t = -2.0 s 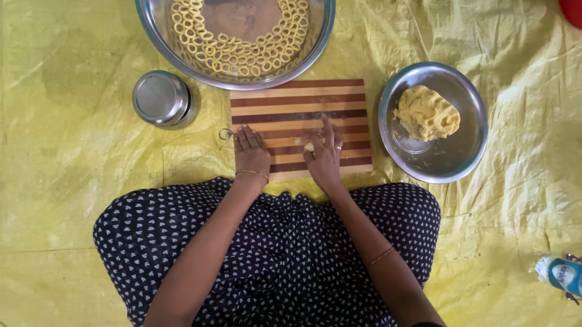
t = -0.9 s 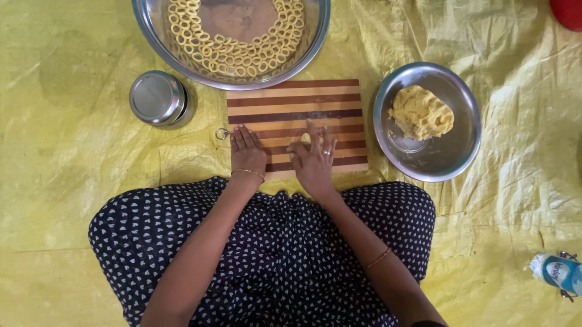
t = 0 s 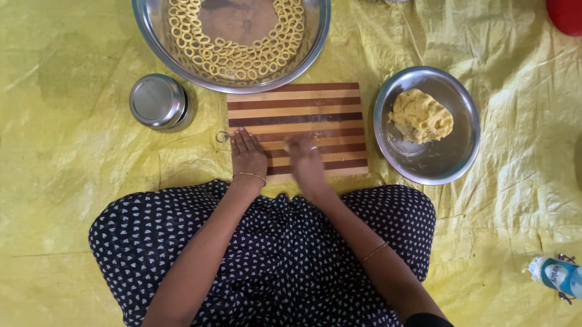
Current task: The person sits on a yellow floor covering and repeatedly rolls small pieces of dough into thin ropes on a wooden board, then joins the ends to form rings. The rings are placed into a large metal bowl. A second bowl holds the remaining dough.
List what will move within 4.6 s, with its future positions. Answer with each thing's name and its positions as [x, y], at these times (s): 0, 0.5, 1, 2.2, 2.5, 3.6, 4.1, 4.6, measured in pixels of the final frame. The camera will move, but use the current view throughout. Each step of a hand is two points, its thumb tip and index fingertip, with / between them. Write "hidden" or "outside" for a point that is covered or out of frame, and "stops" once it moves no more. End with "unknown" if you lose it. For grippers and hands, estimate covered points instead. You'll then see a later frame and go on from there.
right hand: [300, 150]/[292, 140] [325, 149]/[313, 139] [316, 159]/[312, 148] [320, 151]/[315, 141] [323, 145]/[312, 135] [331, 139]/[328, 144] [306, 154]/[305, 149] [306, 148]/[335, 133]

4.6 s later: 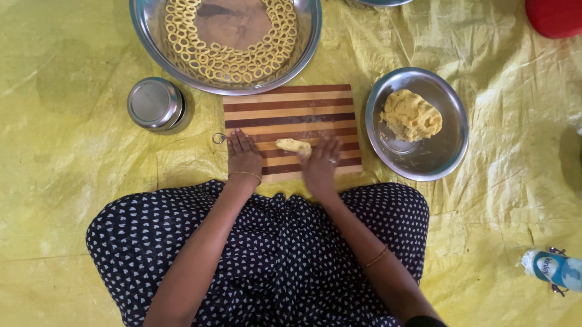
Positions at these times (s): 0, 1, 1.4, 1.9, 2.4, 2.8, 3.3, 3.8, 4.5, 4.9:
small piece of yellow dough: [296, 147] [319, 167] [295, 134] [297, 143] [303, 157] [307, 112] [311, 105] [315, 140] stops
left hand: [251, 156]/[245, 134] [252, 156]/[244, 134] [252, 159]/[244, 137] [254, 161]/[246, 138] [255, 159]/[246, 134] [256, 158]/[248, 135] [259, 157]/[249, 133] [262, 160]/[252, 128] [264, 166]/[251, 125] [261, 161]/[251, 125]
right hand: [300, 146]/[327, 131] [326, 194]/[322, 163] [280, 102]/[297, 79] [278, 132]/[293, 109] [278, 184]/[290, 157] [293, 89]/[309, 69] [299, 78]/[317, 60] [296, 162]/[306, 135] [334, 132]/[330, 146] [308, 148]/[313, 155]

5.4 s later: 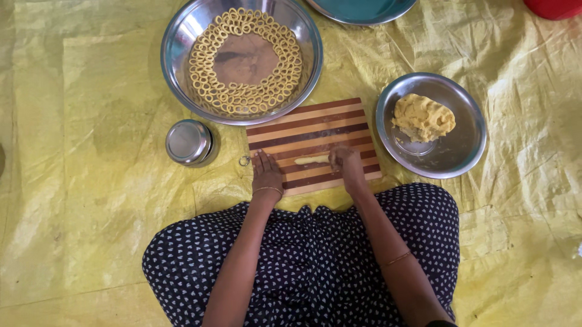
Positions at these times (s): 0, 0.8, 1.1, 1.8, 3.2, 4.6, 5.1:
right hand: [337, 155]/[333, 161] [329, 151]/[317, 153] [327, 151]/[319, 154] [332, 154]/[332, 157] [329, 148]/[322, 152] [315, 155]/[317, 152] [325, 156]/[317, 155]

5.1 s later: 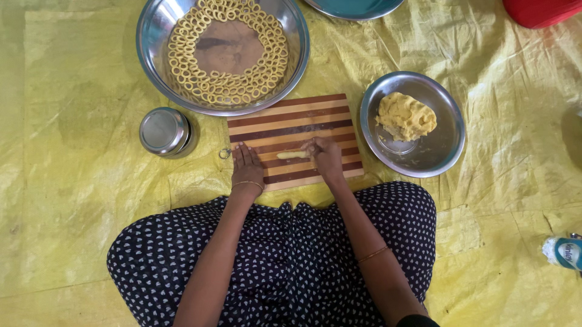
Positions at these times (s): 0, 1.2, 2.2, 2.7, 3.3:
left hand: [263, 183]/[249, 147] [262, 178]/[249, 147] [259, 175]/[249, 148] stops
right hand: [315, 152]/[307, 150] [320, 152]/[325, 159] [318, 139]/[316, 133] [314, 147]/[314, 139] [328, 136]/[328, 150]

